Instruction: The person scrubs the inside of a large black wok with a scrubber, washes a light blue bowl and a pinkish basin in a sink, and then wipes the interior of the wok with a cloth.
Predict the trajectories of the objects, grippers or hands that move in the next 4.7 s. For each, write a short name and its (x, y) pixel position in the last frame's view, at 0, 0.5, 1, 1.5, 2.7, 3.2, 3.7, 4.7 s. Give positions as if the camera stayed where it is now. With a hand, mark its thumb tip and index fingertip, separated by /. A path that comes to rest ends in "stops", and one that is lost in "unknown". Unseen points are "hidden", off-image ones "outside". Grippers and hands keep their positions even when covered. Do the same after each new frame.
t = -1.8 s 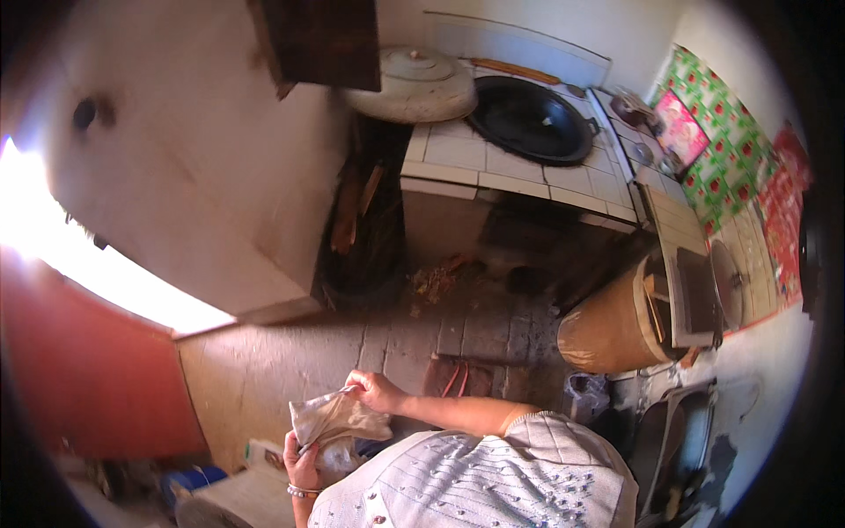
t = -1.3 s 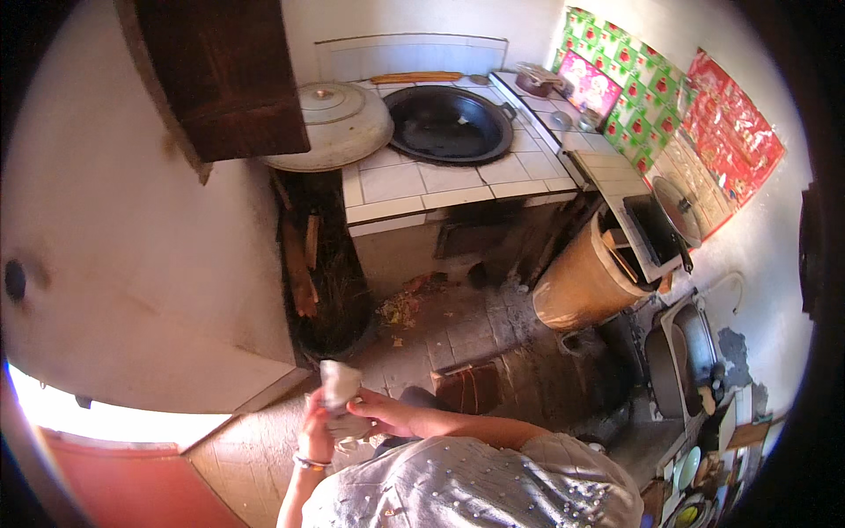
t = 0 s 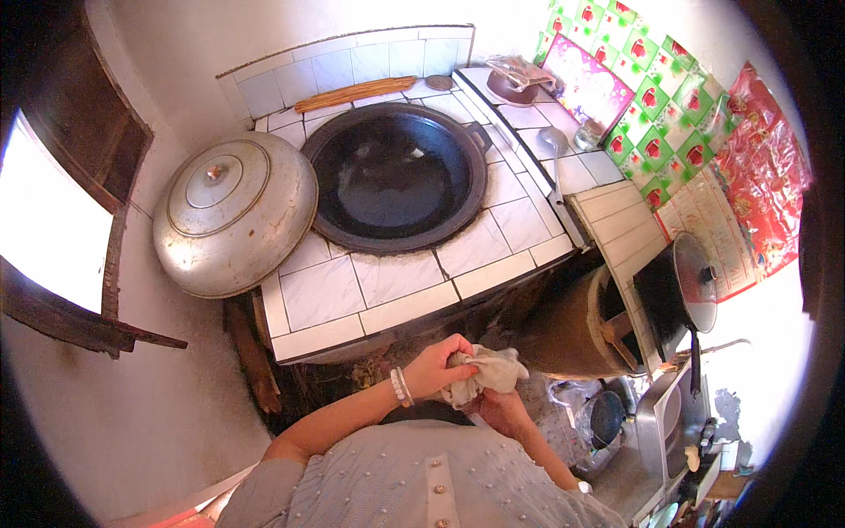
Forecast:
off-white cleaning cloth: (486, 372) (427, 328) (441, 147) (415, 252) (356, 248) (331, 205) (325, 168) (469, 230)
left hand: (472, 370)/(469, 357) (424, 341)/(432, 322) (321, 305)/(312, 286) (313, 314)/(306, 293) (318, 315)/(309, 297) (317, 320)/(310, 303) (317, 325)/(310, 308) (320, 316)/(313, 298)
right hand: (485, 385)/(476, 368) (436, 345)/(422, 326) (442, 159)/(437, 149) (425, 264)/(421, 251) (370, 261)/(350, 250) (324, 216)/(311, 203) (326, 179)/(315, 170) (471, 243)/(478, 220)

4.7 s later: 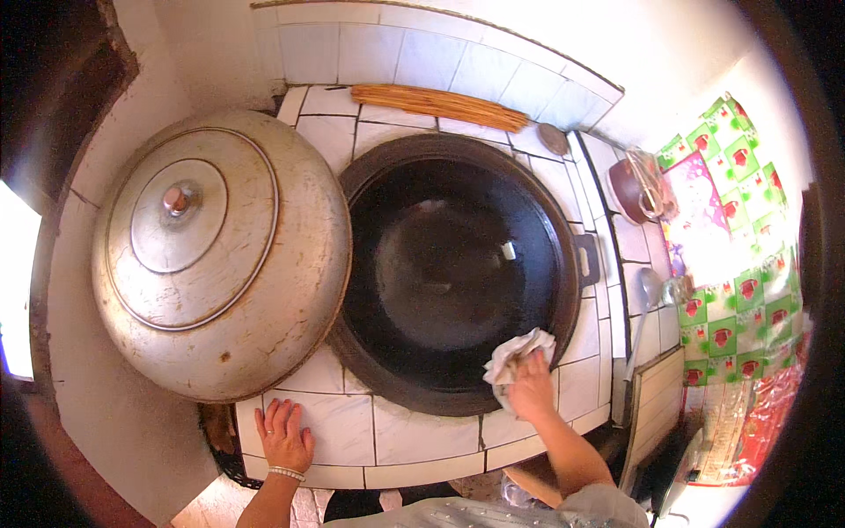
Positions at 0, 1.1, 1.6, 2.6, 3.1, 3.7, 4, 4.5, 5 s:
off-white cleaning cloth: (515, 362) (459, 156) (352, 303) (381, 325) (402, 206) (373, 256) (358, 329) (463, 344) (493, 315)
right hand: (511, 381)/(530, 353) (469, 183)/(465, 163) (362, 332)/(343, 323) (409, 367)/(394, 348) (397, 244)/(403, 221) (373, 293)/(375, 266) (371, 377)/(364, 347) (463, 373)/(454, 356) (527, 319)/(515, 308)

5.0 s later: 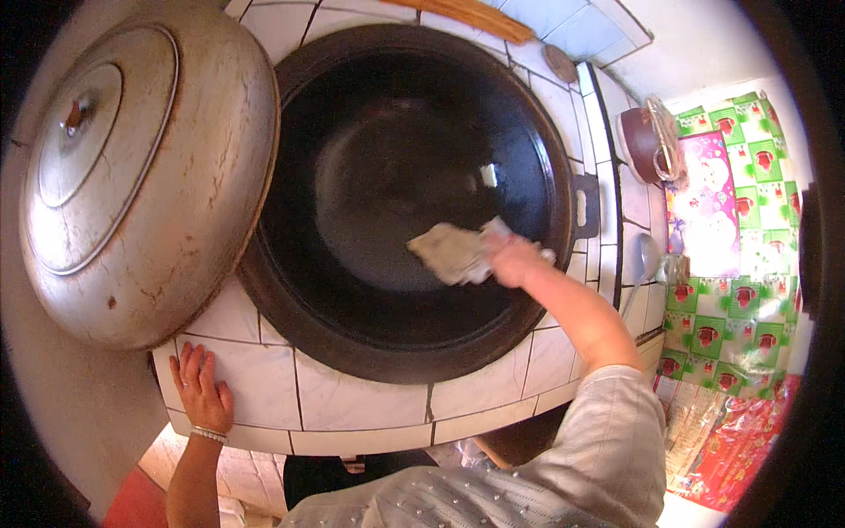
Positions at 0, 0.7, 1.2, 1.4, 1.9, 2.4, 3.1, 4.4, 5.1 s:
off-white cleaning cloth: (462, 252) (474, 135) (295, 161) (292, 186) (468, 206) (466, 149) (349, 251) (421, 189) (491, 128)
right hand: (502, 264)/(490, 249) (490, 144)/(483, 125) (287, 218)/(266, 188) (298, 201)/(281, 189) (480, 224)/(473, 201) (479, 148)/(493, 130) (369, 255)/(352, 249) (446, 171)/(453, 142) (491, 141)/(500, 120)

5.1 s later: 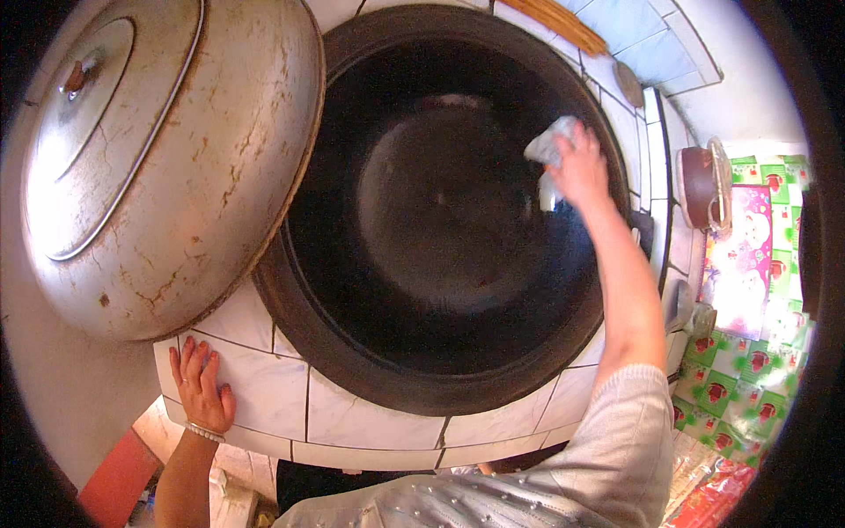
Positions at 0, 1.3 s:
off-white cleaning cloth: (554, 143) (453, 233)
right hand: (552, 157)/(565, 135) (459, 246)/(448, 219)

